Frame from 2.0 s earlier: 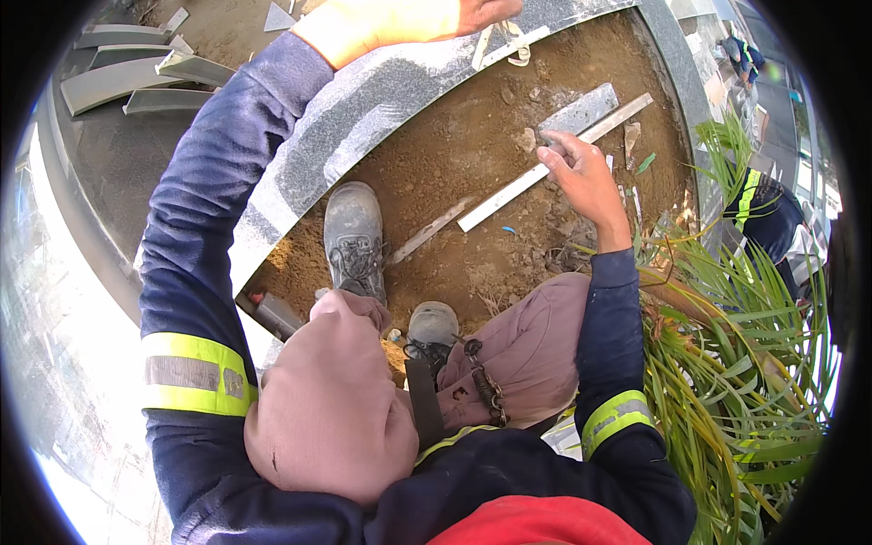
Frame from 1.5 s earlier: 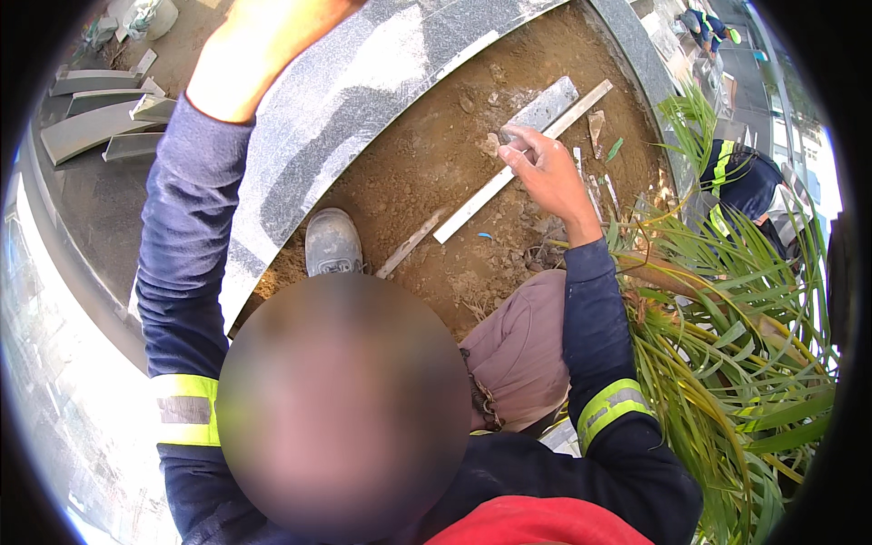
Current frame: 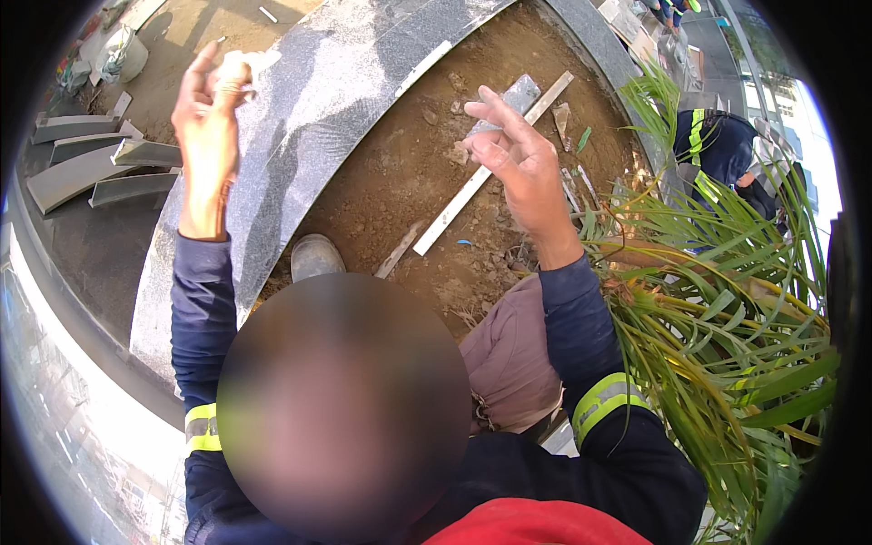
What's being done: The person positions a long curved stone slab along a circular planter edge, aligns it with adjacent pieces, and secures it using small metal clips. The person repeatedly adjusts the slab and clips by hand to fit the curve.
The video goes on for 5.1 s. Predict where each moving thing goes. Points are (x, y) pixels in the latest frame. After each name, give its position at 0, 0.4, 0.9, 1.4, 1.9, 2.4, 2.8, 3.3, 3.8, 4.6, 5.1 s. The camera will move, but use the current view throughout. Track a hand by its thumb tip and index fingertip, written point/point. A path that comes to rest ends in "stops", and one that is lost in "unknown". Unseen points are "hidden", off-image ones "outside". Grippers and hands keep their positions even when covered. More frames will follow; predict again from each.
short masking tape strip: (426, 63) (426, 63) (426, 63) (422, 56) (409, 52) (425, 50) (435, 45) (412, 47) (425, 49) (423, 46) (442, 43)
left hand: (239, 68)/(225, 48) (225, 96)/(223, 96) (378, 88)/(387, 76) (382, 73)/(377, 66) (378, 81)/(378, 63) (394, 46)/(412, 37) (418, 22)/(417, 15) (372, 59)/(378, 53) (394, 52)/(398, 44) (409, 53)/(413, 42) (456, 0)/outside
right hand: (479, 142)/(483, 93) (470, 132)/(466, 106) (525, 133)/(518, 107) (536, 123)/(533, 98) (494, 131)/(499, 105) (503, 138)/(512, 111) (497, 136)/(508, 110) (493, 132)/(501, 106) (497, 132)/(510, 108) stops

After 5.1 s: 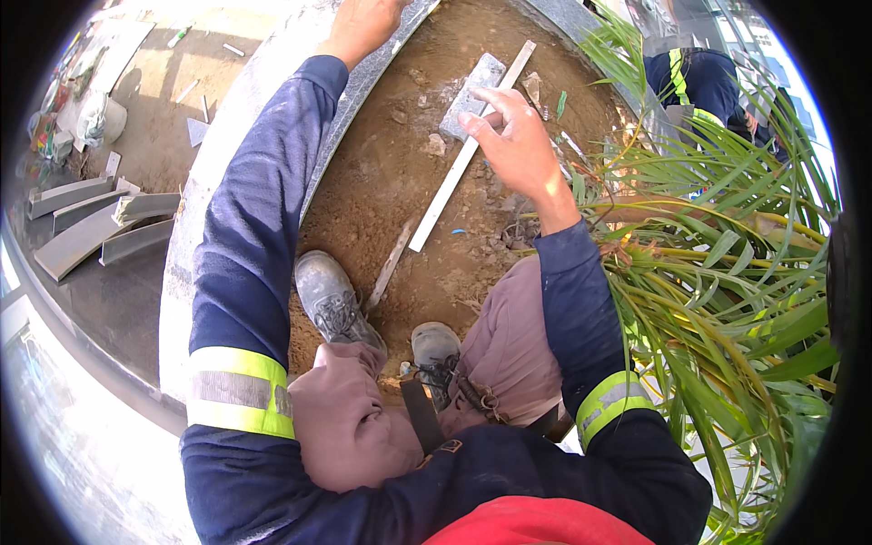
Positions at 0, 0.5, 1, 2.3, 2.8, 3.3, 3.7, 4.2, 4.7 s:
short masking tape strip: (396, 45) (392, 43) (399, 37) (412, 109) (346, 136) (307, 205) (252, 187) hidden hidden
left hand: (400, 1)/outside (390, 49)/(389, 43) (390, 38)/(386, 34) (405, 120)/(412, 105) (346, 152)/(356, 131) (313, 216)/(306, 182) (263, 188)/(250, 198) (75, 282)/(81, 297) (258, 345)/(248, 339)
right hand: (462, 118)/(474, 90) (464, 121)/(477, 90) (464, 123)/(478, 93) (421, 107)/(407, 107) (352, 135)/(351, 141) (308, 189)/(298, 197) (376, 171)/(375, 136) (367, 165)/(366, 137) (360, 171)/(353, 144)

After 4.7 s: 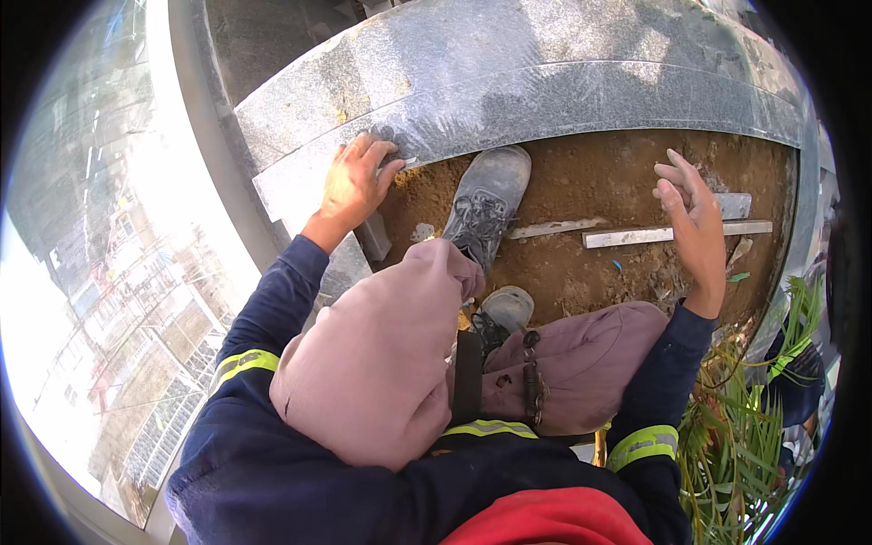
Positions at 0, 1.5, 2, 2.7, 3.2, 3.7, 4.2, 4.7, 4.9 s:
left hand: (396, 165)/(392, 150) (404, 176)/(407, 164) (407, 171)/(409, 162) (399, 174)/(407, 164) (397, 170)/(402, 161) (372, 173)/(373, 166) (355, 208)/(350, 191) (385, 176)/(383, 169) (382, 176)/(381, 167)
right hand: (665, 182)/(670, 153) (665, 192)/(670, 167) (662, 185)/(668, 161) (665, 189)/(671, 166) (666, 189)/(672, 165) (664, 188)/(671, 163) (657, 186)/(662, 159) (670, 205)/(674, 176) (669, 204)/(674, 177)

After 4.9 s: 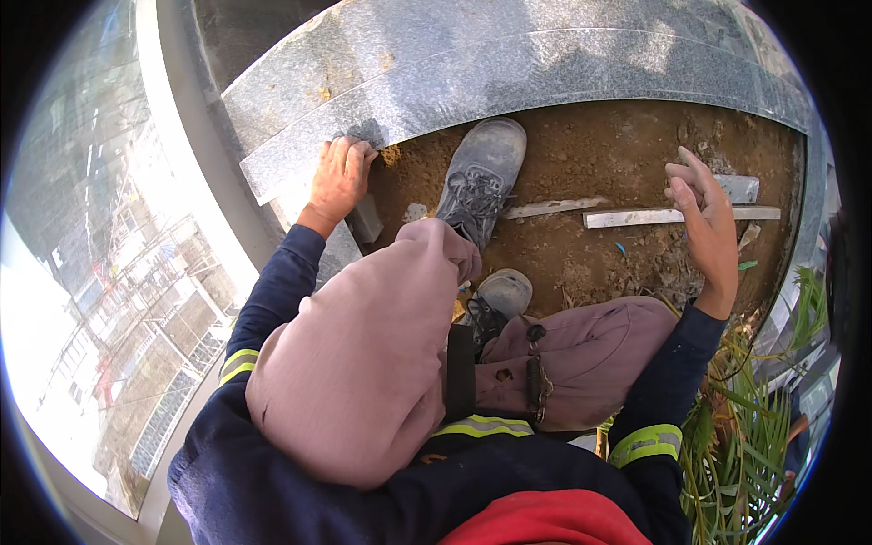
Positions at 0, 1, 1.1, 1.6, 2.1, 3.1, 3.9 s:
left hand: (371, 155)/(369, 144) (359, 158)/(357, 147) (362, 160)/(360, 147) (364, 159)/(364, 149) (365, 161)/(364, 153) (352, 155)/(348, 151) (361, 159)/(360, 151)

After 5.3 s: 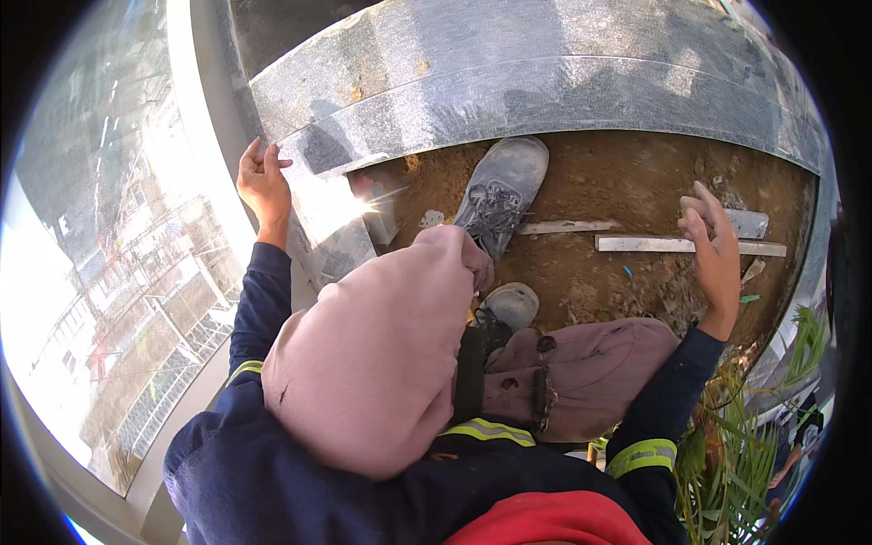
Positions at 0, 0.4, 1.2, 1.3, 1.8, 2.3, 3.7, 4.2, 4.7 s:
white masking tape strip: hidden (302, 183) (297, 187) (300, 185) (303, 183) (306, 183) (364, 161) (360, 162) (360, 170)
left hand: (268, 147)/(268, 143) (282, 193)/(286, 197) (273, 198)/(274, 206) (275, 194)/(273, 202) (278, 184)/(277, 199) (277, 192)/(282, 199) (352, 187)/(334, 167) (331, 173)/(327, 176) (346, 187)/(346, 184)

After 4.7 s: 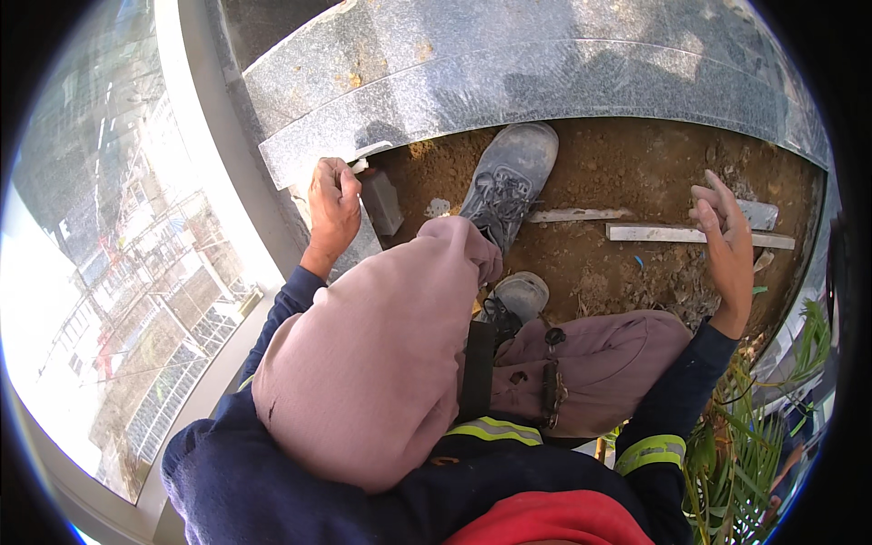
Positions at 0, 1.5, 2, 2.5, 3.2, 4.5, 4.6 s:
left hand: (347, 177)/(346, 175) (346, 147)/(339, 149) (340, 159)/(333, 161) (362, 155)/(348, 150) (281, 168)/(280, 167) (317, 175)/(309, 173) (316, 171)/(309, 170)

